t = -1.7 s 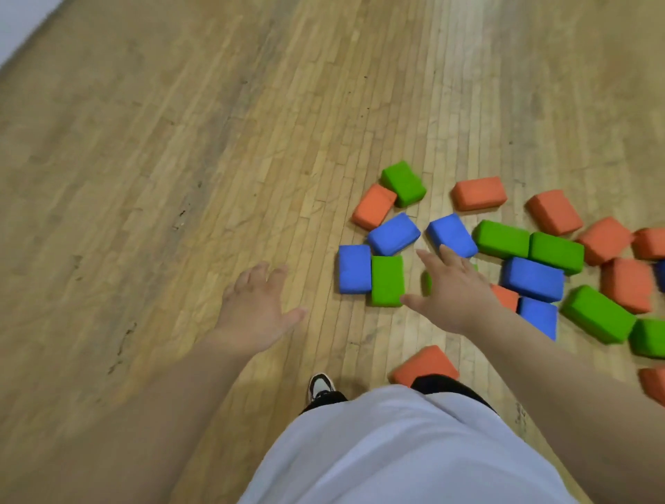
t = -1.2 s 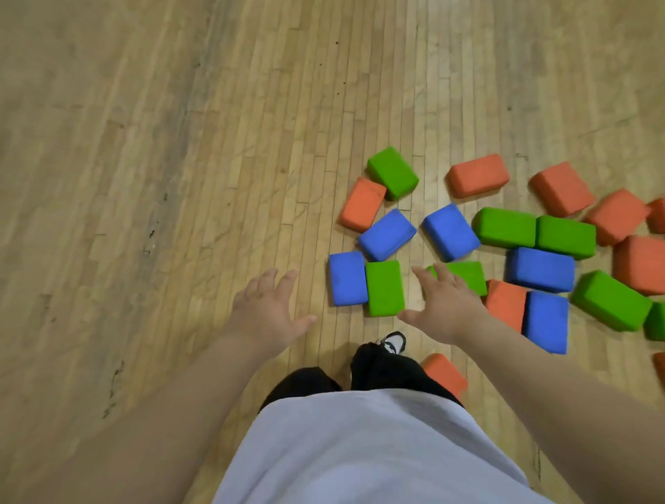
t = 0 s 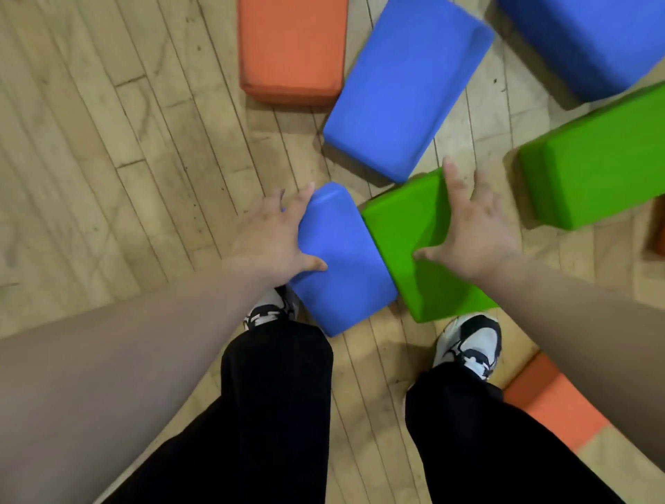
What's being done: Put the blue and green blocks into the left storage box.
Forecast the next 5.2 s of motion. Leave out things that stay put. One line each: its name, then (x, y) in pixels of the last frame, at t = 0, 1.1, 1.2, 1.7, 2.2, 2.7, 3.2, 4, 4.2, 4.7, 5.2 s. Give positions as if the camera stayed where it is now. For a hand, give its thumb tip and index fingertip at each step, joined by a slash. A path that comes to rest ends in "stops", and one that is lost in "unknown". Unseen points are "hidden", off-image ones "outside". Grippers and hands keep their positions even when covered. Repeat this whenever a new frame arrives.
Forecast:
blue foam block: (339, 260) hidden hidden hidden hidden hidden hidden hidden hidden hidden outside
green foam block: (426, 247) hidden hidden hidden hidden hidden hidden hidden hidden hidden outside

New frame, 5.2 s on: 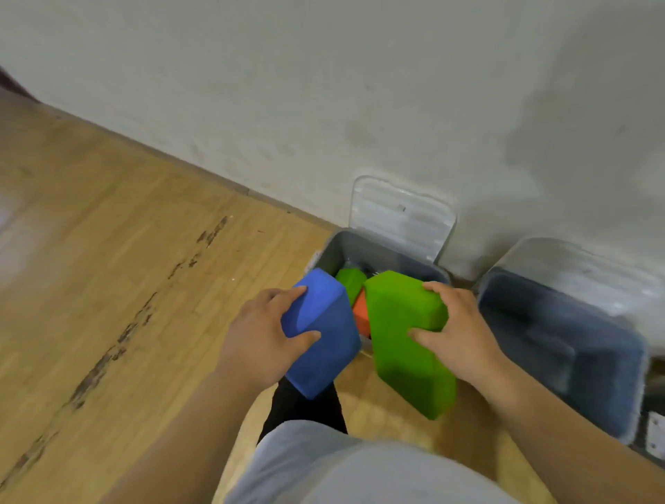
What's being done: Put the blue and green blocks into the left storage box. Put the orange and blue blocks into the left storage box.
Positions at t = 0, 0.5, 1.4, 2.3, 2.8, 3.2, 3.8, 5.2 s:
blue foam block: (320, 331) (327, 249) (334, 261) (402, 298) (396, 284) (396, 284) (396, 284) hidden
green foam block: (409, 339) (372, 283) (357, 279) (358, 278) (358, 278) (358, 278) (358, 278) hidden
left hand: (317, 329)/(302, 283) (326, 246)/(330, 231) (338, 252)/(343, 245) (382, 310)/(392, 289) (348, 279)/(350, 258) (296, 240)/(316, 214) (319, 391)/(378, 366) unknown
right hand: (408, 332)/(423, 284) (379, 265)/(400, 253) (357, 271)/(370, 274) (403, 311)/(420, 297) (386, 308)/(406, 300) (337, 298)/(378, 299) (294, 500)/outside unknown

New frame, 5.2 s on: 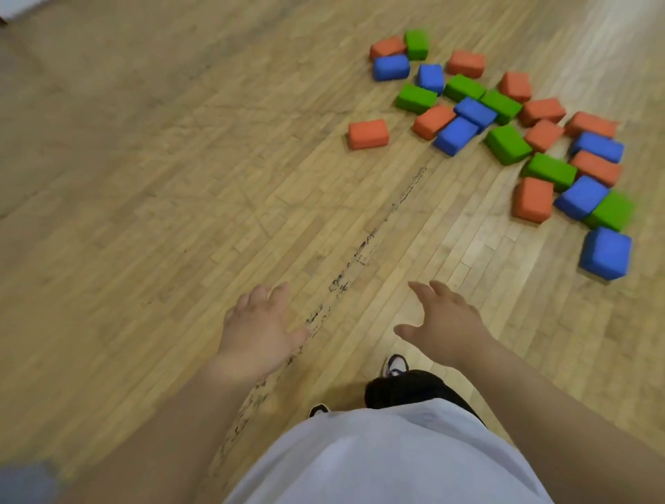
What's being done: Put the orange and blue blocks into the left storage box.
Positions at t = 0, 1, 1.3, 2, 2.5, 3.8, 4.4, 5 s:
orange foam block: (434, 121) (434, 121) (434, 121) (434, 121) (434, 121) outside outside outside
blue foam block: (456, 135) (456, 135) (456, 135) (456, 135) (456, 135) outside outside (603, 130)
left hand: (310, 323)/(283, 280) (420, 85)/(402, 67) (439, 31)/(430, 16) (477, 14)/(468, 2) (443, 109)/(439, 95) outside outside outside
right hand: (396, 326)/(413, 280) (480, 88)/(492, 72) (488, 36)/(505, 25) (511, 27)/(515, 24) (462, 115)/(470, 105) outside outside (649, 101)/(632, 111)

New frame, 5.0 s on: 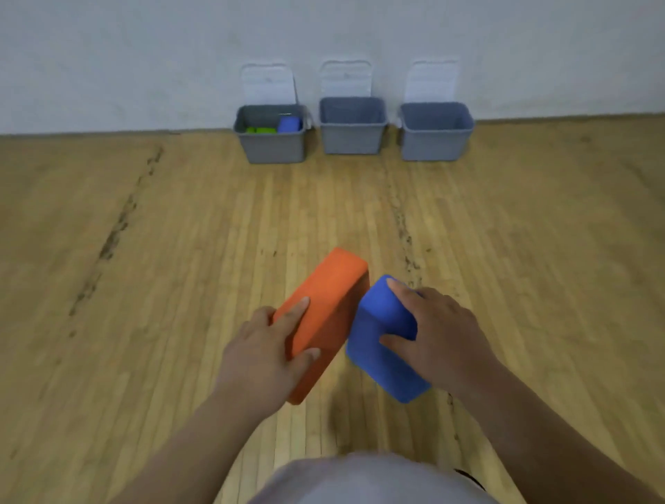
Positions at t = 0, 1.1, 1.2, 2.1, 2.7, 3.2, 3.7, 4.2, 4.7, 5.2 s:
orange foam block: (322, 318) (316, 153) (307, 146) (254, 69) (230, 54) (218, 78) (235, 121) (238, 109) stops
blue foam block: (389, 338) (361, 157) (349, 148) (294, 71) (268, 58) (248, 90) (255, 129) (257, 122) stops
left hand: (316, 346)/(298, 291) (312, 152)/(291, 138) (301, 144)/(283, 131) (248, 66)/(232, 59) (226, 51)/(213, 48) (216, 79)/(207, 75) (240, 128)/(229, 121) (236, 113)/(228, 111) (211, 16)/(205, 10) outside
right hand: (384, 332)/(393, 276) (355, 144)/(354, 123) (344, 135)/(343, 116) (291, 63)/(290, 51) (265, 52)/(265, 47) (247, 85)/(249, 82) (255, 131)/(253, 122) (248, 111)/(252, 108) (230, 16)/(239, 10) outside

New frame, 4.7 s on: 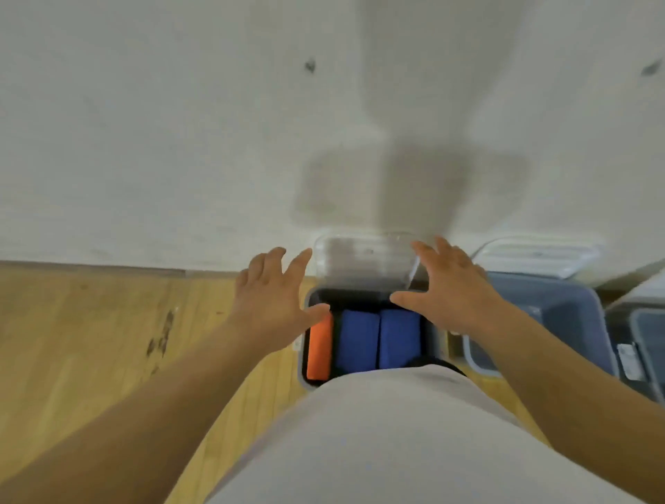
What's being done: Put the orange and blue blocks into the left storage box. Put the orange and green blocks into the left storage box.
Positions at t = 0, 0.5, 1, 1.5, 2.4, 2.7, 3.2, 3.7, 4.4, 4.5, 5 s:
left hand: (328, 302)/(305, 245) (437, 253)/(406, 182) outside/(408, 487) outside unknown
right hand: (391, 294)/(414, 239) (515, 260)/(543, 196) (521, 433)/(466, 365) outside unknown

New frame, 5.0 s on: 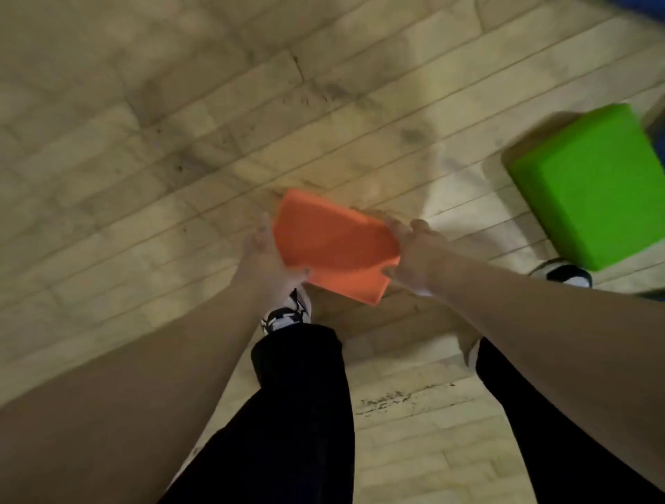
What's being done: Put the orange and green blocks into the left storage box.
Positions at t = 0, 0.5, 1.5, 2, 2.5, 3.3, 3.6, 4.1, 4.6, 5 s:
orange foam block: (336, 245) (402, 234) (464, 226) outside hidden hidden hidden hidden hidden outside
green foam block: (594, 187) (594, 187) (558, 233) outside hidden hidden hidden hidden hidden hidden
left hand: (317, 268)/(276, 222) (396, 249)/(367, 194) (521, 219)/(501, 155) unknown
right hand: (383, 266)/(385, 210) (449, 271)/(484, 214) (571, 220)/(604, 138) unknown

